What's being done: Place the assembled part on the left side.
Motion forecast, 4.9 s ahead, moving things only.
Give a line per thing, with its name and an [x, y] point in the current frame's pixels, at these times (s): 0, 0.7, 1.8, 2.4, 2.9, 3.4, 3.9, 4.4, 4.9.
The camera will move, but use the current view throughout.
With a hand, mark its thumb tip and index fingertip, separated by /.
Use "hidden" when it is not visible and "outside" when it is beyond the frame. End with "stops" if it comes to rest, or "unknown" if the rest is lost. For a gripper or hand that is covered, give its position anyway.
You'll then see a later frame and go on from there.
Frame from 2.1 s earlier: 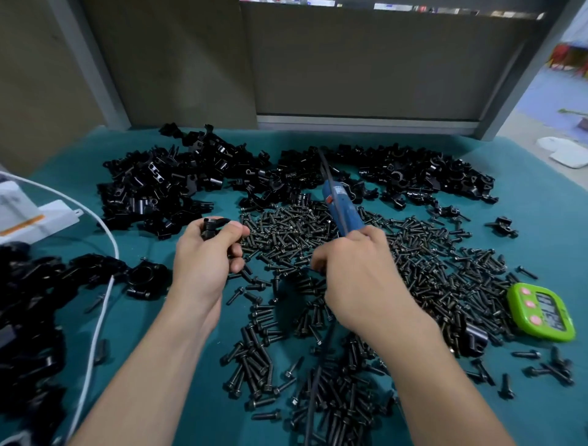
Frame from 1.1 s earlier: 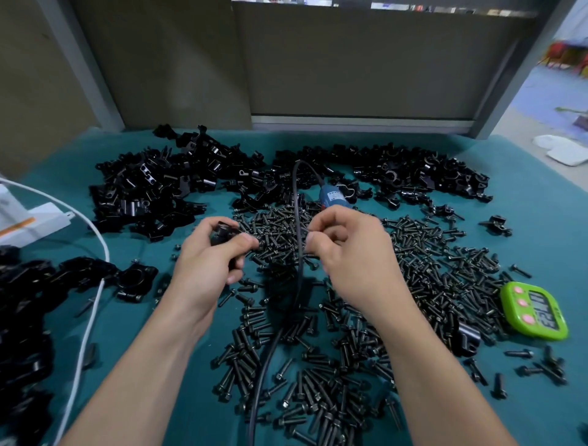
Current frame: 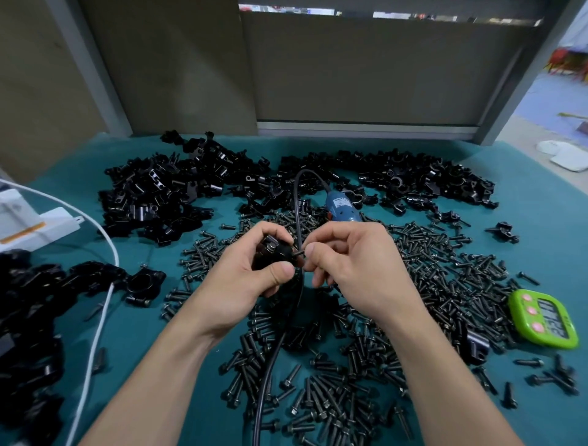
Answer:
blue electric screwdriver: [345, 211] [345, 211] [345, 211] [345, 211] [386, 211] [418, 229] stops
black plastic clamp assembly: [273, 253] [278, 256] [289, 260] [266, 246] [253, 247] [270, 263] [281, 280] stops
dark metal screw: [299, 254] [300, 256] [303, 250] hidden hidden [287, 278] [298, 288] [297, 285] [297, 283]
left hand: [295, 266]/[293, 245] [298, 268]/[298, 251] [311, 277]/[304, 254] [281, 255]/[278, 244] [273, 255]/[271, 250] [284, 281]/[292, 263] [292, 299]/[300, 291] [289, 291]/[296, 291] [289, 291]/[298, 288]
right hand: [311, 248]/[308, 257] [305, 251]/[310, 261] [310, 235]/[331, 279] [356, 231]/[376, 232] [368, 220]/[373, 205] [382, 214]/[392, 202] [387, 218]/[402, 208] [385, 218]/[403, 206] [377, 218]/[398, 209]

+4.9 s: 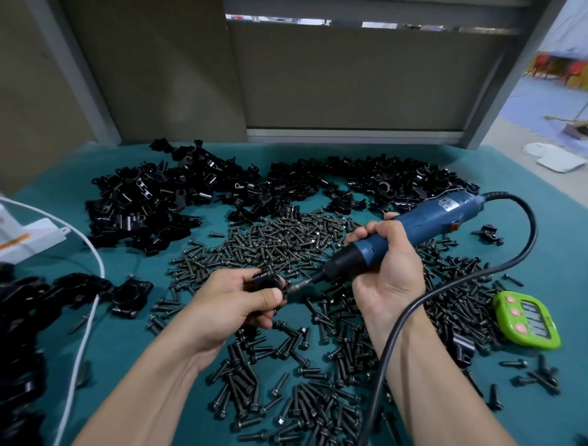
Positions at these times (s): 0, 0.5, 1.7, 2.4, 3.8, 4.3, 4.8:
blue electric screwdriver: [400, 236] [400, 236] [405, 227] [401, 244] [344, 240] stops
black plastic clamp assembly: [266, 285] [266, 285] [270, 300] [260, 292] [271, 253] [283, 252] [221, 254]
left hand: [277, 299]/[285, 296] [278, 298]/[286, 297] [284, 282]/[287, 305] [268, 264]/[274, 295] [276, 274]/[264, 213] [267, 253]/[267, 233] [204, 230]/[222, 224]
right hand: [363, 224]/[383, 214] [362, 225]/[383, 215] [372, 219]/[383, 196] [383, 231]/[383, 219] [276, 260]/[271, 238] [284, 273]/[290, 240] [216, 254]/[197, 256]

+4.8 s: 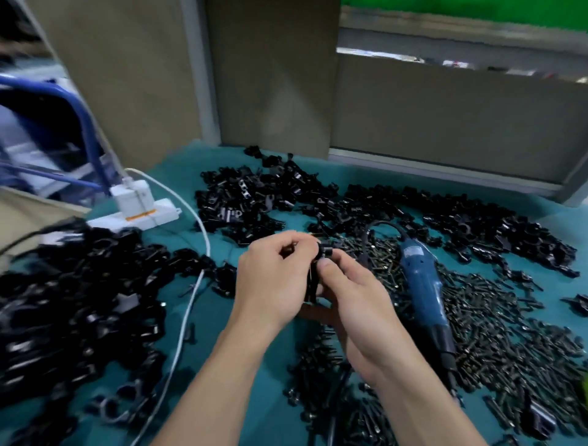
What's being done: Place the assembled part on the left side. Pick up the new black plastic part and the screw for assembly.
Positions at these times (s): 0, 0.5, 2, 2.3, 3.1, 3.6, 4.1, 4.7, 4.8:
black plastic clamp assembly: [317, 262] [64, 274] hidden hidden hidden hidden hidden hidden hidden
black plastic clamp body: hidden hidden hidden [269, 219] [368, 278] [336, 264] [339, 269] [345, 268] [343, 267]
black plastic clamp cap: hidden hidden hidden hidden hidden hidden [407, 230] [383, 236] [372, 245]
left hand: [310, 240]/[322, 237] [56, 272]/[16, 263] [267, 253]/[250, 207] [273, 253]/[253, 209] [377, 293]/[390, 272] [337, 254]/[353, 263] [343, 264]/[357, 270] [354, 272]/[365, 251] [354, 271]/[353, 243]
right hand: [311, 261]/[296, 259] [82, 276]/[56, 256] [263, 219]/[252, 193] [282, 224]/[269, 194] [367, 289]/[359, 280] [418, 240]/[407, 238] [413, 239]/[398, 232] [385, 244]/[379, 220] [376, 257]/[364, 230]

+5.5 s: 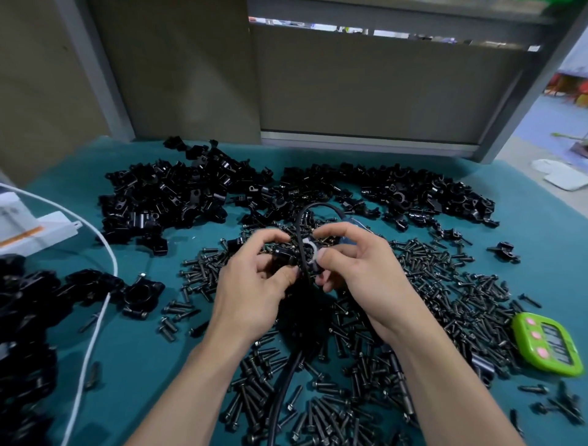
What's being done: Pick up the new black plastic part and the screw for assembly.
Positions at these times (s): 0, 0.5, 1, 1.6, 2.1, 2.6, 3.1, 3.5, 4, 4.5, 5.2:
black plastic clamp body: [283, 258] [283, 272] [288, 275] [295, 273] [294, 284] [294, 288] [303, 279] [293, 268] [294, 263] [292, 261] [298, 269]
black plastic clamp cap: [311, 255] [300, 262] [305, 273] [310, 267] [311, 281] [316, 284] [325, 272] [314, 260] [310, 257] [313, 254] [318, 265]
left hand: [294, 268]/[298, 242] [302, 278]/[309, 273] [304, 284]/[292, 302] [317, 263]/[314, 269] [295, 247]/[308, 281] [308, 247]/[302, 274] [330, 284]/[329, 258] [312, 272]/[316, 254] [307, 267]/[305, 246] [306, 265]/[313, 238] [312, 275]/[318, 247]
right hand: [321, 255]/[314, 234] [306, 267]/[300, 251] [316, 280]/[303, 262] [309, 281]/[300, 253] [318, 292]/[309, 278] [290, 312]/[291, 267] [307, 299]/[315, 280] [307, 294]/[305, 261] [302, 280]/[311, 264] [302, 274]/[307, 263] [310, 282]/[314, 276]

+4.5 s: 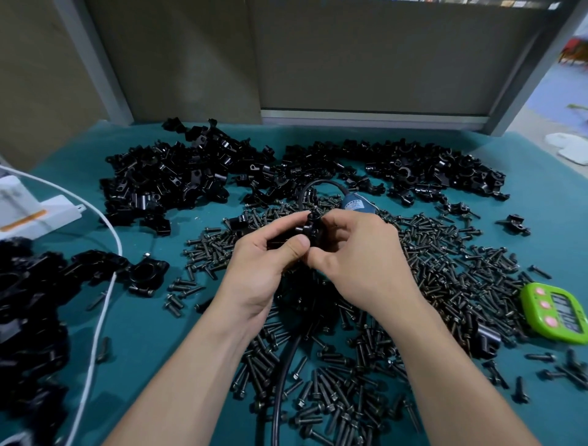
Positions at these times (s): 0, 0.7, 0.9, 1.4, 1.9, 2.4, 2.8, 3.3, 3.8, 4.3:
black plastic clamp body: [294, 236] [301, 244] [301, 246] [303, 250] [302, 227] [222, 210] [211, 213] [216, 213] [246, 218] [297, 244]
black plastic clamp cap: [315, 229] [321, 240] [323, 244] [324, 246] [310, 226] [232, 204] [221, 205] [224, 207] [253, 214] [303, 236]
dark metal screw: hidden hidden hidden hidden hidden hidden hidden hidden [266, 285] [305, 226]
left hand: [309, 240]/[315, 212] [315, 250]/[321, 221] [316, 257]/[323, 227] [331, 258]/[325, 225] [301, 227]/[313, 214] [214, 201]/[226, 202] [205, 199]/[213, 205] [212, 201]/[221, 207] [237, 209]/[252, 209] [296, 230]/[310, 229]
right hand: [305, 250]/[309, 238] [313, 257]/[317, 251] [311, 263]/[311, 249] [310, 265]/[306, 213] [296, 247]/[318, 233] [278, 287]/[275, 288] [265, 333]/[258, 330] [256, 324]/[236, 312] [272, 289]/[269, 279] [301, 234]/[310, 223]

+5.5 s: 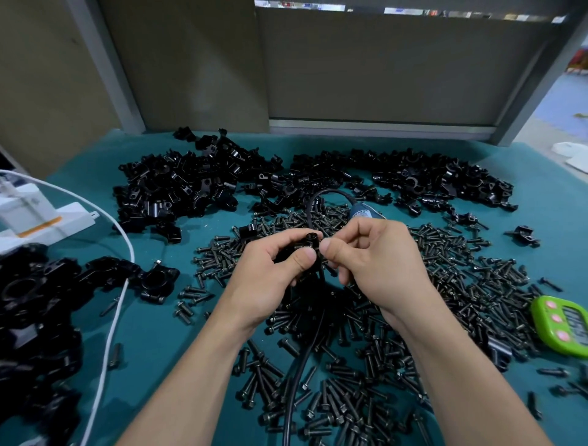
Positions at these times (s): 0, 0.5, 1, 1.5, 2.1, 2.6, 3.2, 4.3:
black plastic clamp body: [306, 249] [308, 251] [302, 245] [303, 247] [306, 250] [291, 249] [252, 230] [231, 228]
black plastic clamp cap: [313, 244] [315, 246] [309, 238] [311, 240] [313, 244] [297, 245] [260, 227] [239, 224]
dark metal screw: [320, 243] [316, 242] [311, 243] [319, 242] [320, 247] [350, 235] hidden hidden
left hand: [310, 250]/[319, 234] [314, 247]/[321, 236] [313, 242]/[324, 229] [318, 246]/[325, 225] [317, 247]/[327, 233] [287, 240]/[301, 233] [244, 219]/[260, 216] [223, 217]/[237, 213]
right hand: [319, 243]/[331, 254] [317, 238]/[324, 240] [310, 242]/[325, 248] [320, 240]/[329, 250] [319, 252]/[328, 250] [354, 241]/[359, 234] [296, 288]/[285, 281] [317, 242]/[300, 228]

